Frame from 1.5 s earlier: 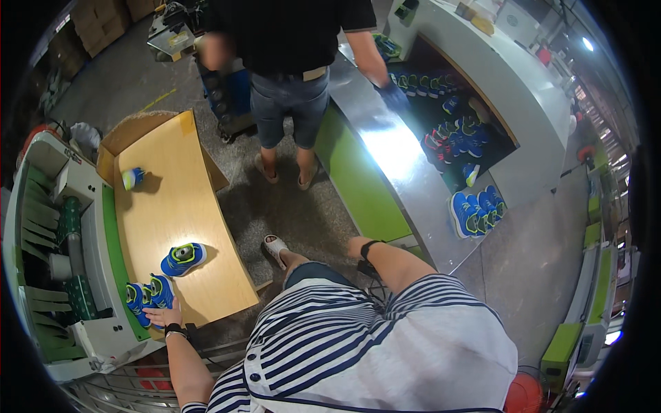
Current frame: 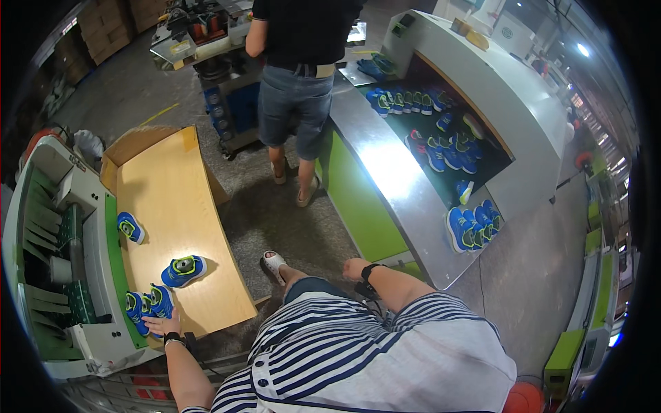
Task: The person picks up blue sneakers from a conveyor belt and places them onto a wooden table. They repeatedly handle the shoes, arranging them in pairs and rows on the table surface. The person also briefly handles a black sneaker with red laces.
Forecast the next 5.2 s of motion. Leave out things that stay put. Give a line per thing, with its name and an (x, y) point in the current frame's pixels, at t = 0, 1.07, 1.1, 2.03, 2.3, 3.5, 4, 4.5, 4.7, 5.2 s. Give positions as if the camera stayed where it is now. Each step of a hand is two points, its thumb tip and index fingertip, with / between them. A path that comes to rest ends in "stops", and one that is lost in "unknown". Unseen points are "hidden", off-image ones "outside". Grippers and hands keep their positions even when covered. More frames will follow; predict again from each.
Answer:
blue sneaker with green trim: (184, 271) (184, 271) (184, 271) (184, 271) (184, 271) (184, 271) (183, 275) (196, 294) (194, 294) (186, 297)
blue sneaker with green trim: hidden (167, 131) (167, 131) (167, 131) (167, 131) (150, 227) (164, 253) (184, 272) (189, 273) (193, 274)
blue sneaker with green trim: hidden hidden hidden hidden hidden hidden (108, 212) (108, 212) (108, 212) (135, 193)
left hand: (174, 307)/(140, 316) (176, 308)/(142, 317) (176, 308)/(142, 317) (188, 312)/(153, 319) (190, 315)/(154, 327) (188, 314)/(156, 328) (203, 260)/(177, 278) (218, 279)/(193, 299) (210, 279)/(187, 291) (223, 269)/(183, 267)
right hand: (344, 276)/(345, 273) (343, 275)/(347, 271) (344, 275)/(347, 271) (306, 237)/(305, 233) (223, 213)/(219, 208) (180, 227)/(174, 214) (196, 253)/(175, 242) (213, 268)/(192, 262) (174, 250)/(161, 244) (155, 205)/(156, 174)

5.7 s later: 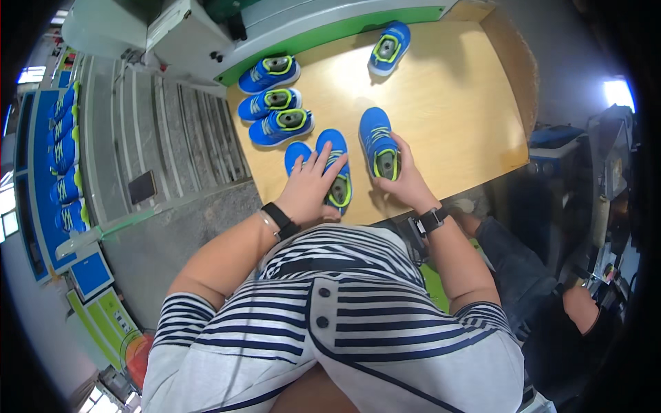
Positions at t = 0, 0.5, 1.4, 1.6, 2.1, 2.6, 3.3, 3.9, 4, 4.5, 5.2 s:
blue sneaker with green trim: (389, 49) (389, 49) (389, 49) (377, 53) (404, 85) (415, 164) outside outside stops
blue sneaker with green trim: (335, 168) (334, 169) (330, 160) (331, 155) (331, 155) (331, 155) (331, 155) (331, 155) (331, 155) (333, 169) (338, 169)
blue sneaker with green trim: (379, 146) (366, 164) (364, 160) (365, 159) (366, 159) (366, 160) outside outside stops
blue sneaker with green trim: hidden hidden hidden hidden hidden hidden hidden (438, 84) (438, 84) (428, 103) (394, 156)
left hand: (335, 216)/(344, 156) (334, 215)/(343, 155) (350, 194)/(346, 154) (366, 193)/(362, 152) (366, 202)/(366, 148) (363, 208)/(372, 148) (269, 10)/outside (296, 137)/(294, 105) (318, 184)/(321, 150) (334, 194)/(333, 156) (342, 214)/(341, 153)
right hand: (378, 180)/(392, 134) (362, 207)/(380, 150) (387, 84)/(397, 64) (368, 48)/(392, 27) (416, 97)/(422, 66) (404, 209)/(438, 179) outside (399, 198)/(400, 180) (414, 186)/(422, 172) (415, 114)/(446, 84) (388, 187)/(411, 152)

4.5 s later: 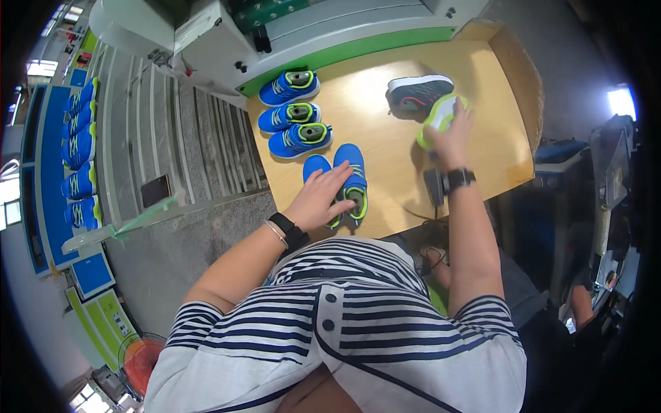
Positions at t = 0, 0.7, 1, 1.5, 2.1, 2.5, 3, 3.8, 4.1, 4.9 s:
blue sneaker with green trim: (318, 176) (318, 176) (318, 176) (318, 176) (324, 191) stops
blue sneaker with green trim: (351, 182) (356, 182) (359, 159) outside hidden hidden hidden hidden hidden hidden
black sneaker with red laces: (418, 94) (418, 94) (418, 94) (418, 94) (397, 163) (365, 189) (359, 188) stops
blue sneaker with green trim: (441, 120) (409, 170) (411, 142) outside hidden hidden hidden hidden hidden hidden
blue sneaker with green trim: hidden hidden hidden hidden hidden (484, 85) (484, 85) (431, 145) (430, 141) (382, 185)
left hand: (350, 206)/(350, 169) (356, 226)/(358, 167) (365, 201)/(347, 142) outside (326, 196)/(317, 165) (338, 220)/(310, 168) (341, 224)/(315, 174) (339, 226)/(316, 175) (339, 223)/(315, 173) (336, 224)/(317, 180)
right hand: (427, 130)/(457, 101) (401, 200)/(423, 167) (410, 164)/(428, 145) outside (405, 159)/(424, 143) (366, 223)/(383, 180) (414, 141)/(437, 123) (442, 150)/(455, 138) (419, 140)/(446, 124) (411, 186)/(398, 179)

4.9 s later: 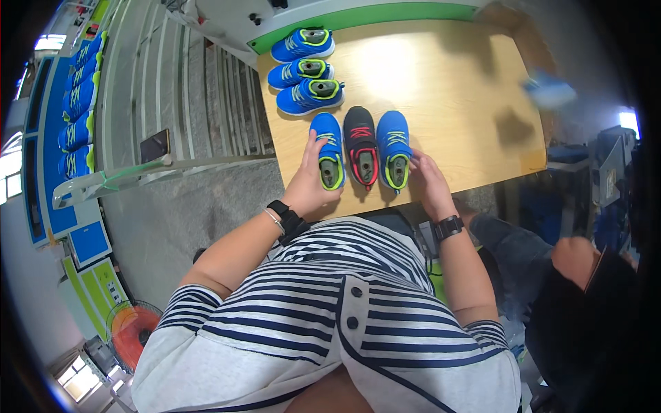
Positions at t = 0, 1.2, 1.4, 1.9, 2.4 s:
blue sneaker with green trim: (328, 152) (327, 153) (328, 151) (325, 125) (325, 125)
blue sneaker with green trim: (393, 150) (392, 153) (392, 153) (392, 153) (397, 124)
blue sneaker with green trim: (548, 91) (548, 91) (470, 68) (434, 140) (442, 112)
left hand: (341, 188)/(325, 139) (339, 193)/(323, 145) (338, 194)/(324, 143) (367, 194)/(364, 124) (397, 153)/(402, 95)
right hand: (422, 156)/(409, 149) (441, 74)/(469, 64) (444, 66)/(486, 72) (425, 175)/(443, 137) (429, 139)/(457, 117)

